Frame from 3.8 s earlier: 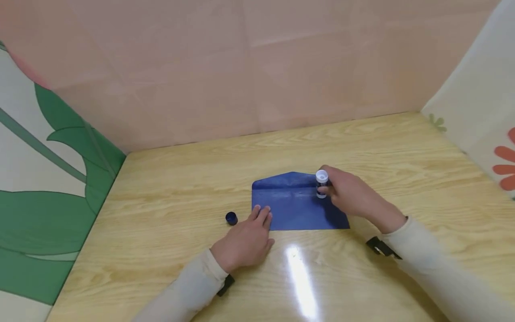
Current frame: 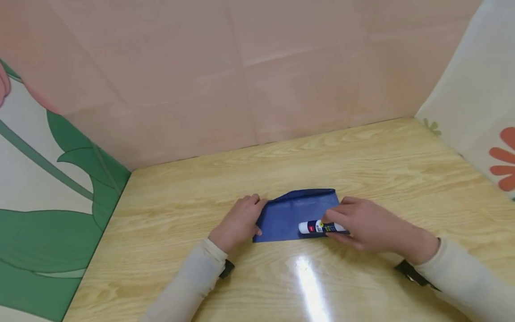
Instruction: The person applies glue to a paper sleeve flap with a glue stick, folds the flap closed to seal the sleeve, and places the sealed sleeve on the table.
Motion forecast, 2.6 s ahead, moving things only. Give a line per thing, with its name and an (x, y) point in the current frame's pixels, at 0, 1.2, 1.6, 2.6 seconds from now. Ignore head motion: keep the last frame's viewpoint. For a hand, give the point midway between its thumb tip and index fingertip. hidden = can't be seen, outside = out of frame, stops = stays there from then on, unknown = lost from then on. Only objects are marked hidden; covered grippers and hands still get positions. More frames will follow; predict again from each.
blue and white glue stick: hidden (314, 237) (322, 229) (322, 227)

